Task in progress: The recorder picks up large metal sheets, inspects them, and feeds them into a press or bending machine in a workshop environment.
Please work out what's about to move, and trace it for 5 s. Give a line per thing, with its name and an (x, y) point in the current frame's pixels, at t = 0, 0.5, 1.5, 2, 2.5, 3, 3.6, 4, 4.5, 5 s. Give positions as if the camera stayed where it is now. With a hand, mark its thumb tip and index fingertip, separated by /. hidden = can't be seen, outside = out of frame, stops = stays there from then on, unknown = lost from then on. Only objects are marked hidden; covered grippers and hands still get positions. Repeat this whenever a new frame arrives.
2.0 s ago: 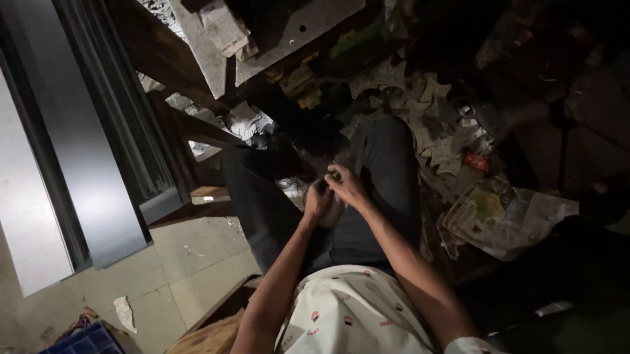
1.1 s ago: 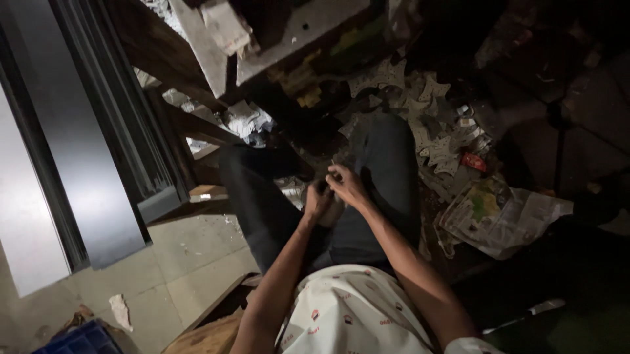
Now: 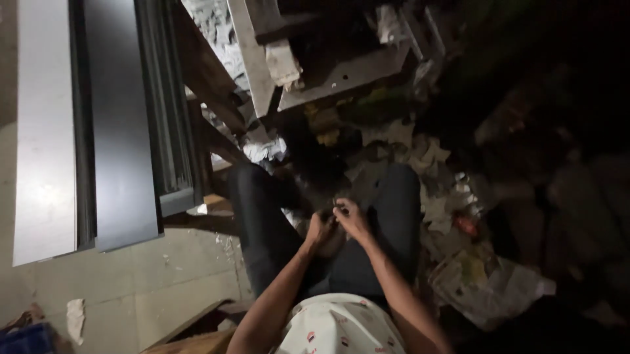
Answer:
long grey metal sheet: (120, 123) (120, 123) (120, 123) (120, 123) (111, 96) (115, 93) (116, 93) (117, 98) (86, 100) (51, 93)
left hand: (334, 215)/(335, 211) (329, 215)/(330, 212) (169, 197)/(126, 192) (179, 225)/(119, 229) (179, 228)/(116, 228) (180, 229)/(115, 227) (171, 231)/(124, 233) (166, 233)/(124, 238) (124, 223)/(117, 233) (27, 245)/(36, 259)
right hand: (335, 208)/(337, 200) (333, 207)/(335, 201) (355, 205)/(355, 203) (357, 214)/(349, 207) (349, 208)/(349, 201) (347, 211)/(347, 206) (340, 216)/(339, 214) (338, 217)/(337, 214) stops

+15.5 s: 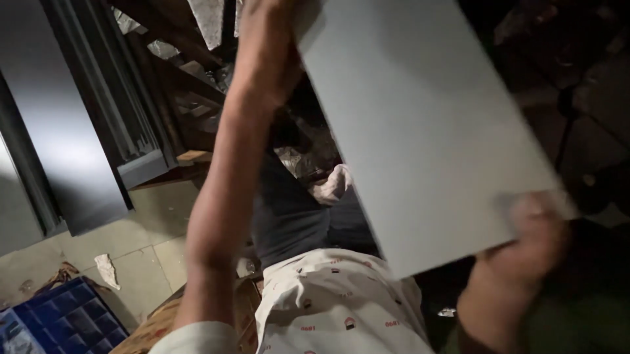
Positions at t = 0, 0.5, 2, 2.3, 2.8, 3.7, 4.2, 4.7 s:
long grey metal sheet: (413, 108) (391, 89) (354, 59) (323, 25) outside outside outside outside
left hand: outside/(315, 4) (319, 91)/(349, 76) (374, 203)/(365, 178) (362, 173)/(353, 156) (356, 78)/(356, 75) (359, 95)/(364, 99) outside outside
right hand: (498, 183)/(601, 160) (479, 205)/(499, 198) (387, 111)/(392, 103) (369, 130)/(373, 125) (360, 155)/(364, 152) stops

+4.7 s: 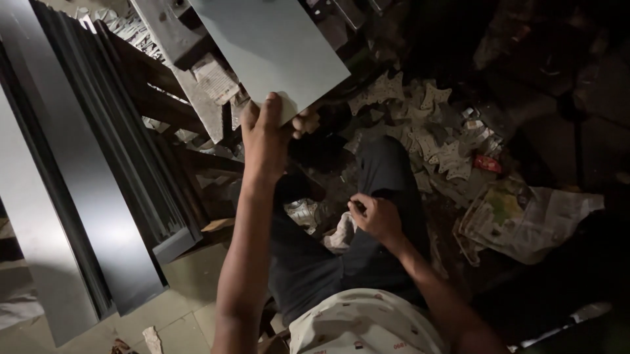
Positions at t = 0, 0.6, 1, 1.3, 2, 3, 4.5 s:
long grey metal sheet: (271, 49) (268, 54) (236, 14) (236, 9) (236, 10) hidden hidden
left hand: (272, 90)/(292, 100) (282, 112)/(286, 102) (236, 52)/(252, 56) (237, 53)/(253, 60) (330, 204)/(331, 207) (330, 208)/(333, 208) (340, 208)/(339, 202)
right hand: (349, 203)/(353, 200) (348, 203)/(352, 202) (348, 204)/(353, 200) (347, 206)/(351, 201) (348, 201)/(351, 199) (346, 202)/(350, 199) (329, 206)/(334, 192)

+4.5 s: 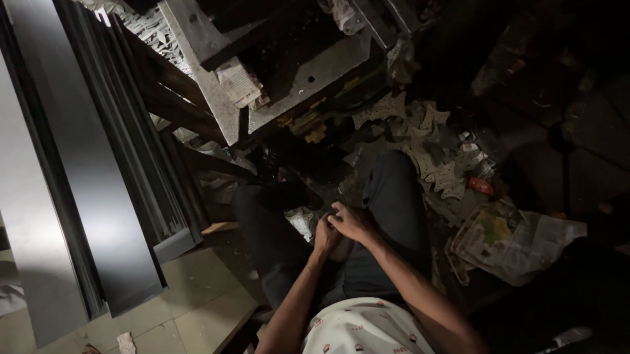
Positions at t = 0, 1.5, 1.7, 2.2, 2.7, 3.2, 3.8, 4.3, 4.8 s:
left hand: (340, 220)/(338, 214) (337, 217)/(337, 213) (337, 217)/(338, 215) (336, 217)/(338, 213) (335, 218)/(334, 213) (337, 221)/(333, 214) (315, 212)/(302, 202) (152, 230)/(109, 227) (174, 265)/(114, 262)
right hand: (330, 217)/(335, 204) (328, 215)/(331, 203) (327, 215)/(331, 203) (327, 214)/(331, 202) (328, 213)/(330, 202) (325, 215)/(326, 205) (338, 203)/(340, 206) (335, 207)/(338, 200) (330, 209)/(334, 201)

